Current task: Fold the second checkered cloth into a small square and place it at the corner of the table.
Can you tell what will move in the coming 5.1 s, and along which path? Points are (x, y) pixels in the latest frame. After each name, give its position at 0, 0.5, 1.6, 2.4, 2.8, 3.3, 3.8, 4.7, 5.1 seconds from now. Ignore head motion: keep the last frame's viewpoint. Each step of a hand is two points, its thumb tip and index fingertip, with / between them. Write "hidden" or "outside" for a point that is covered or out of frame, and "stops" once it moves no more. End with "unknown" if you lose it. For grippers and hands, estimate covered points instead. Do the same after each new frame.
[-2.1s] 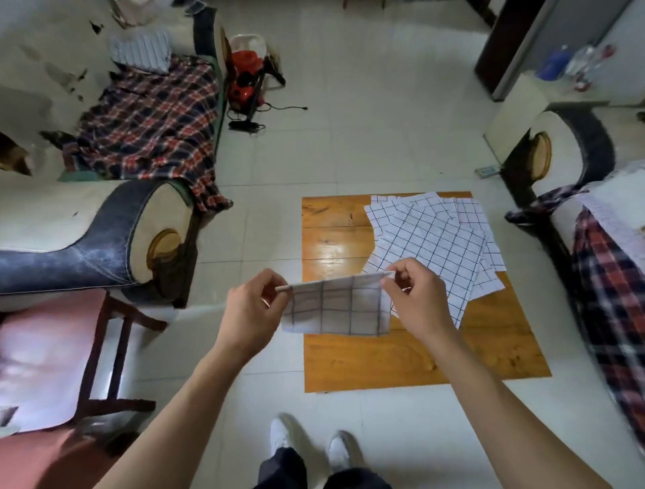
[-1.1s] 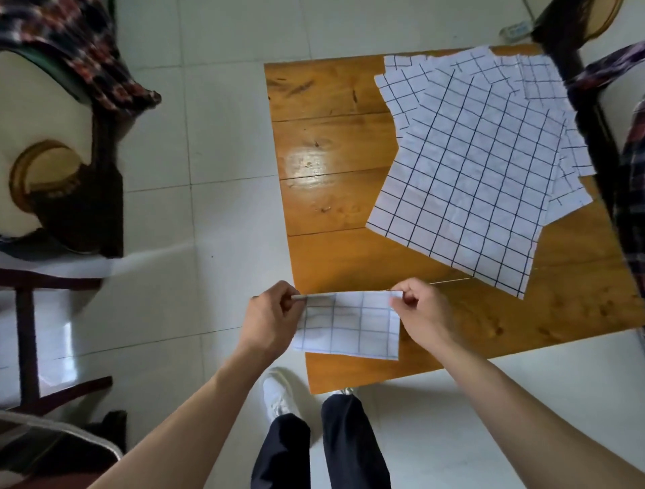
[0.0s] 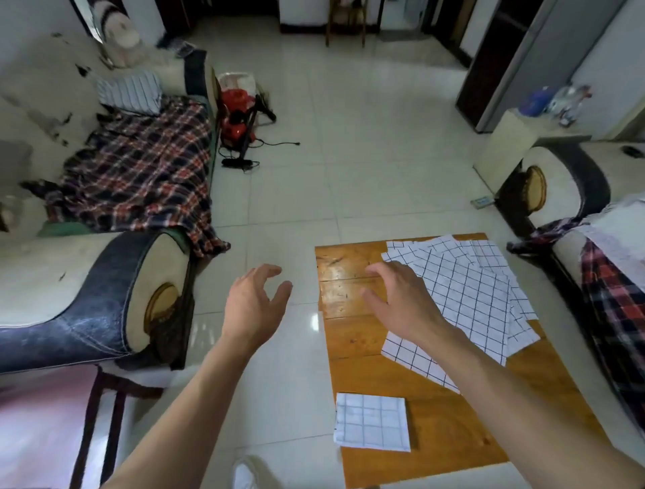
left hand: (286, 279)/(279, 268) (242, 227)/(242, 217) (301, 84)/(307, 81) (385, 69)/(392, 69) (449, 88)/(458, 90) (509, 123)/(516, 126) (544, 181)/(548, 186) (496, 258)/(496, 266) (490, 268)/(484, 281)
right hand: (364, 287)/(367, 268) (305, 239)/(322, 224) (340, 91)/(359, 90) (417, 86)/(431, 92) (467, 105)/(481, 111) (491, 138)/(504, 150) (509, 187)/(514, 203) (456, 247)/(453, 259) (449, 254)/(447, 272)

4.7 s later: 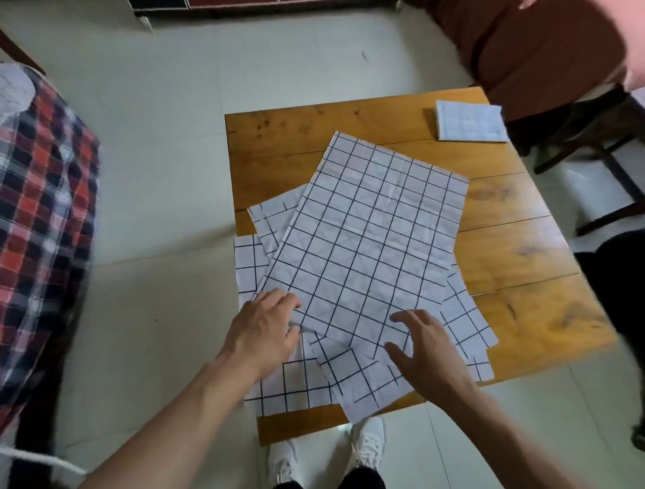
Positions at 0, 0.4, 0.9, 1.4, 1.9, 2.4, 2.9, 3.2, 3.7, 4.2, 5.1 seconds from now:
white checkered cloth: (371, 242) (371, 242) (371, 242) (365, 241) (368, 275) (369, 317) (348, 297) (343, 294) (345, 294) (344, 294) (352, 286)
left hand: (299, 320)/(303, 301) (285, 330)/(308, 297) (282, 319)/(296, 307) (300, 307)/(300, 310) (291, 356)/(290, 362) (288, 366)/(290, 373) (291, 253)/(289, 258) (296, 235)/(293, 238) (304, 226)/(301, 227) (307, 244)/(311, 231) (316, 330)/(321, 301)
right hand: (382, 343)/(389, 313) (365, 359)/(376, 308) (363, 357)/(375, 308) (384, 357)/(384, 322) (432, 378)/(430, 378) (485, 394)/(480, 397) (428, 270)/(421, 268) (417, 253)/(410, 251) (414, 243)/(411, 244) (399, 261)/(400, 249) (361, 336)/(375, 300)

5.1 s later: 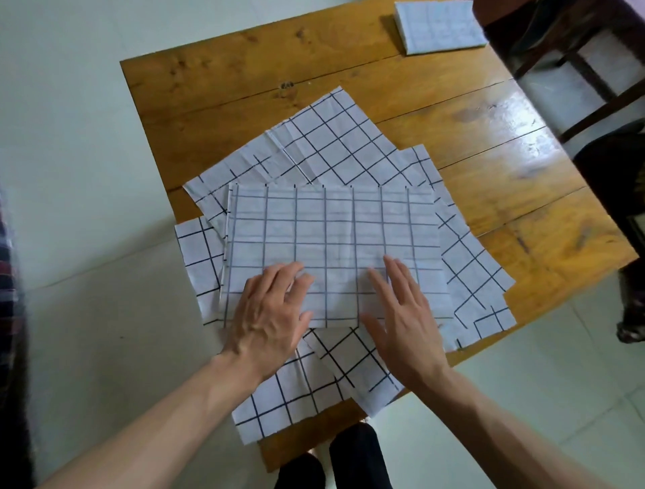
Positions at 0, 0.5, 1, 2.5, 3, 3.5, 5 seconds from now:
white checkered cloth: (338, 255) (333, 255) (333, 254) (335, 256) (339, 260) (376, 261) (415, 266)
left hand: (307, 319)/(305, 283) (325, 311)/(329, 271) (290, 313)/(291, 269) (230, 353)/(272, 303) (265, 322)/(268, 311) (334, 324)/(324, 307) (350, 329)/(341, 318)
right hand: (362, 314)/(370, 268) (337, 307)/(344, 269) (373, 309)/(387, 263) (351, 323)/(356, 276) (331, 338)/(341, 269) (377, 315)/(373, 310) (470, 322)/(486, 307)

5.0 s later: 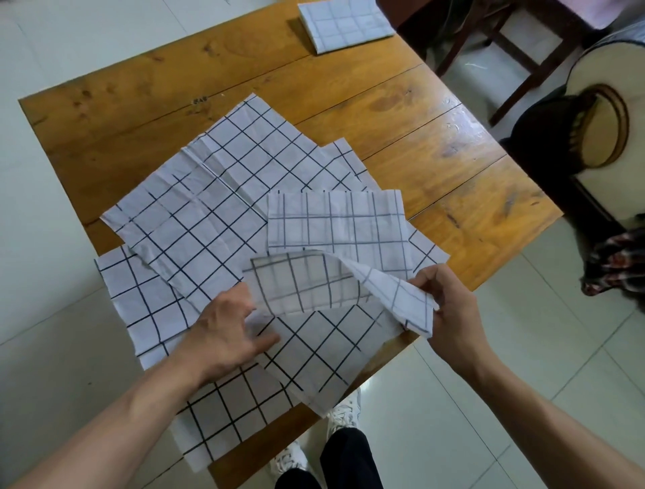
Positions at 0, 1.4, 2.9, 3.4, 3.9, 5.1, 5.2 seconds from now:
white checkered cloth: (341, 260) (341, 239) stops
left hand: (284, 335)/(274, 325) (278, 264)/(273, 267) (307, 292)/(284, 266) (374, 277)/(373, 233) (292, 285)/(294, 246) (295, 314)/(313, 271) (297, 319)/(320, 273)
right hand: (405, 306)/(413, 288) (408, 258)/(415, 251) (369, 283)/(381, 227) (369, 280)/(390, 216) (378, 287)/(399, 200) (362, 296)/(367, 230) (361, 296)/(366, 230)

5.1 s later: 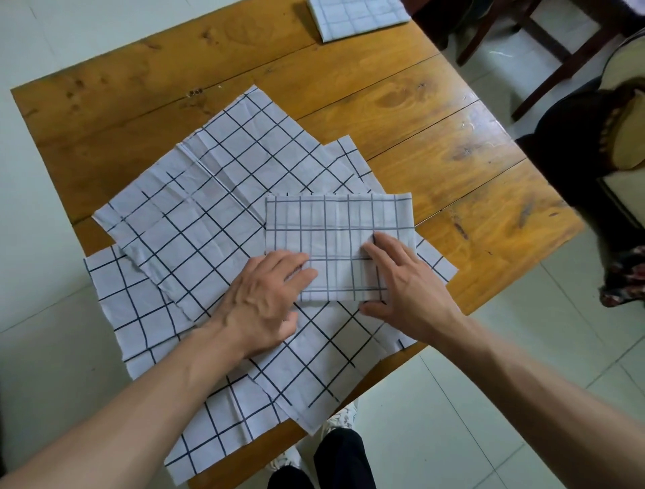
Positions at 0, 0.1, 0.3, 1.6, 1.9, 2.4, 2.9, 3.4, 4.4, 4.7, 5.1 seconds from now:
white checkered cloth: (340, 247) (340, 247) (340, 247) (342, 264) (312, 279) (311, 275) (312, 262) (311, 247) (316, 240) (318, 240) (321, 239)
left hand: (284, 324)/(305, 280) (287, 329)/(313, 283) (287, 323)/(318, 275) (263, 292)/(276, 285) (249, 343)/(262, 332) (244, 330)/(267, 315) (276, 302)/(268, 290) (270, 266)/(254, 273) (273, 252)/(255, 235) (268, 247)/(255, 232) (267, 259)/(278, 253)
right hand: (355, 309)/(366, 238) (355, 310)/(364, 238) (355, 310)/(364, 238) (351, 303)/(352, 295) (350, 311)/(351, 295) (351, 313)/(345, 292) (355, 300)/(351, 285) (367, 276)/(371, 278) (372, 265)/(373, 268) (369, 264)/(377, 259) (361, 272)/(340, 249)

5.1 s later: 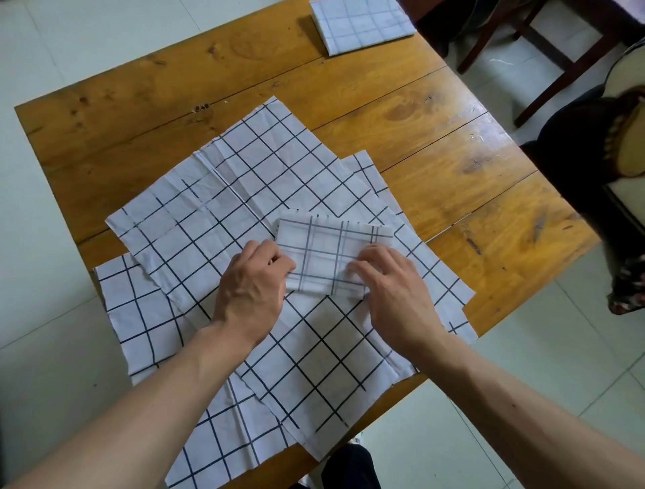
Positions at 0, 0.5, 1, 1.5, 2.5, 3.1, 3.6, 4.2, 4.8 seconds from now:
white checkered cloth: (332, 256) (332, 253) (330, 256) (332, 254) (333, 257) (336, 250) (379, 248) hidden hidden
left hand: (276, 278)/(287, 271) (310, 289)/(293, 270) (282, 284)/(284, 260) (337, 279)/(331, 223) (284, 302)/(299, 267) (285, 259)/(294, 259) (252, 229)/(260, 224) unknown
right hand: (373, 291)/(351, 267) (320, 285)/(332, 241) (352, 285)/(369, 225) (350, 288)/(370, 227) (358, 300)/(365, 249) (368, 281)/(367, 266) (474, 239)/(477, 235) unknown

